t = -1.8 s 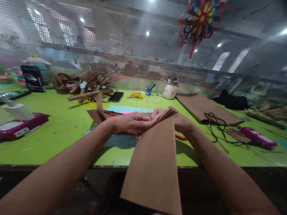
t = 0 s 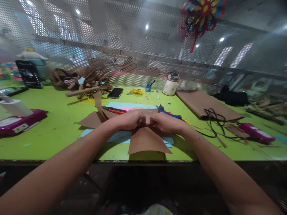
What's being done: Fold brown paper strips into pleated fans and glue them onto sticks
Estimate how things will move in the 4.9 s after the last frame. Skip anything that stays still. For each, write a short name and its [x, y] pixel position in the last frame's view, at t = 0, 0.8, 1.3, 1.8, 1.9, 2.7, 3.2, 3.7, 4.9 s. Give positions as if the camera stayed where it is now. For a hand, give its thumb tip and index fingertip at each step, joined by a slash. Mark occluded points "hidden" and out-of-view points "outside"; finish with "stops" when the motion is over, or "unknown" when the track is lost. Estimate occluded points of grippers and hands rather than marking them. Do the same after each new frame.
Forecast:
partly pleated brown paper strip: [148, 138] [148, 145] [153, 138] [157, 134] [157, 134] [152, 138] [154, 139] [159, 134] [150, 139]
left hand: [139, 124]/[141, 126] [139, 125]/[143, 127] [146, 118]/[143, 124] [150, 113]/[155, 115] [150, 114]/[154, 116] [150, 117]/[156, 117] [150, 117]/[152, 120] [149, 115]/[152, 118] [147, 118]/[146, 122]
right hand: [153, 126]/[152, 127] [162, 127]/[159, 129] [157, 116]/[155, 119] [158, 109]/[155, 111] [158, 109]/[155, 111] [153, 113]/[153, 117] [155, 112]/[157, 117] [159, 109]/[160, 113] [153, 118]/[152, 122]

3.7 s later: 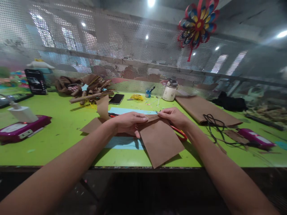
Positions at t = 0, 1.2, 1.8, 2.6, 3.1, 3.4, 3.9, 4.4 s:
partly pleated brown paper strip: [159, 140] [151, 144] [147, 145] [149, 142] [151, 145] [158, 144] [146, 148] [148, 148]
left hand: [150, 121]/[153, 124] [148, 124]/[147, 127] [146, 126]/[147, 128] [146, 123]/[139, 127] [152, 124]/[149, 130] [146, 113]/[148, 116] [144, 127]/[143, 128] [143, 128]/[143, 129]
right hand: [160, 115]/[160, 118] [154, 123]/[153, 127] [153, 125]/[151, 130] [157, 119]/[161, 125] [159, 125]/[154, 121] [157, 126]/[154, 125] [149, 129]/[148, 130] [152, 130]/[151, 131]

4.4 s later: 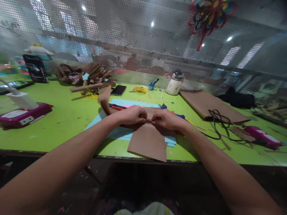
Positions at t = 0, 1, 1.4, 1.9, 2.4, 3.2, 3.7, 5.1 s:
partly pleated brown paper strip: [148, 140] [151, 138] [151, 138] [150, 139] [152, 130] [152, 130] [152, 133] [153, 135]
left hand: [145, 120]/[144, 121] [142, 121]/[144, 123] [141, 122]/[144, 124] [149, 115]/[145, 120] [148, 114]/[150, 118] [149, 114]/[152, 117] [150, 117]/[150, 119] [149, 121]/[143, 125]
right hand: [154, 122]/[152, 124] [166, 124]/[162, 126] [167, 125]/[164, 127] [159, 122]/[158, 123] [157, 112]/[156, 115] [159, 114]/[152, 106] [154, 112]/[157, 116] [156, 117]/[155, 121]

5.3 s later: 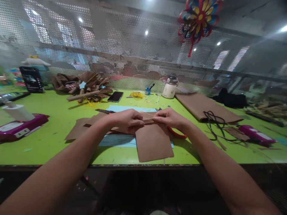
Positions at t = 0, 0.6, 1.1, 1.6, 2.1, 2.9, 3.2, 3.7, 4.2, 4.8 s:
partly pleated brown paper strip: [153, 140] [160, 130] [140, 114] [145, 146] [146, 143] [148, 139] [148, 138] [148, 140] [153, 147] [154, 136]
left hand: [145, 125]/[138, 129] [145, 116]/[142, 120] unknown
right hand: [155, 119]/[156, 124] [164, 104]/[158, 107] [158, 120]/[154, 116] [150, 128]/[147, 130] [149, 128]/[148, 129] [154, 129]/[152, 131] [158, 128]/[157, 131] [162, 130]/[159, 132] [160, 128]/[158, 130] [156, 115]/[154, 118]

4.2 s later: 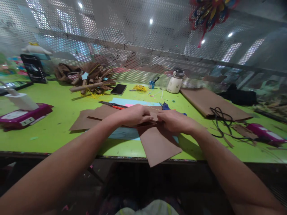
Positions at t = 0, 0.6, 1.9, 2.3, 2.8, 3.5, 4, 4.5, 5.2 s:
partly pleated brown paper strip: [157, 140] [159, 130] [158, 131] [159, 131] [159, 128] [160, 128] [158, 125] [157, 126] [162, 123]
left hand: [152, 119]/[147, 123] [152, 116]/[157, 117] [156, 116]/[153, 119] [155, 117]/[152, 120] [154, 117]/[154, 117] [153, 116]/[154, 116] [155, 110]/[156, 112] [156, 110]/[151, 114] [155, 112]/[152, 118]
right hand: [165, 122]/[162, 124] [161, 109]/[158, 112] [158, 106]/[156, 111] [158, 110]/[158, 112] [161, 112]/[158, 112] [161, 111]/[159, 110] [159, 108]/[157, 107] [159, 107]/[157, 108] [164, 102]/[163, 105]

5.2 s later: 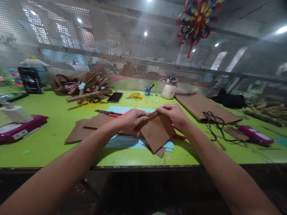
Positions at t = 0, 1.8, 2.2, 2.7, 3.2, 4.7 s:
partly pleated brown paper strip: [157, 130] [148, 130] [147, 144] [148, 142] [145, 144] [147, 140]
left hand: [150, 119]/[148, 125] [141, 107]/[141, 110] [147, 126]/[147, 128] [144, 128]/[145, 127] [141, 129]/[141, 131] [134, 130]/[138, 131]
right hand: [158, 110]/[158, 112] [157, 118]/[154, 118] [149, 128]/[146, 128] [151, 129]/[150, 130] [150, 130]/[149, 132] [156, 133]/[153, 133]

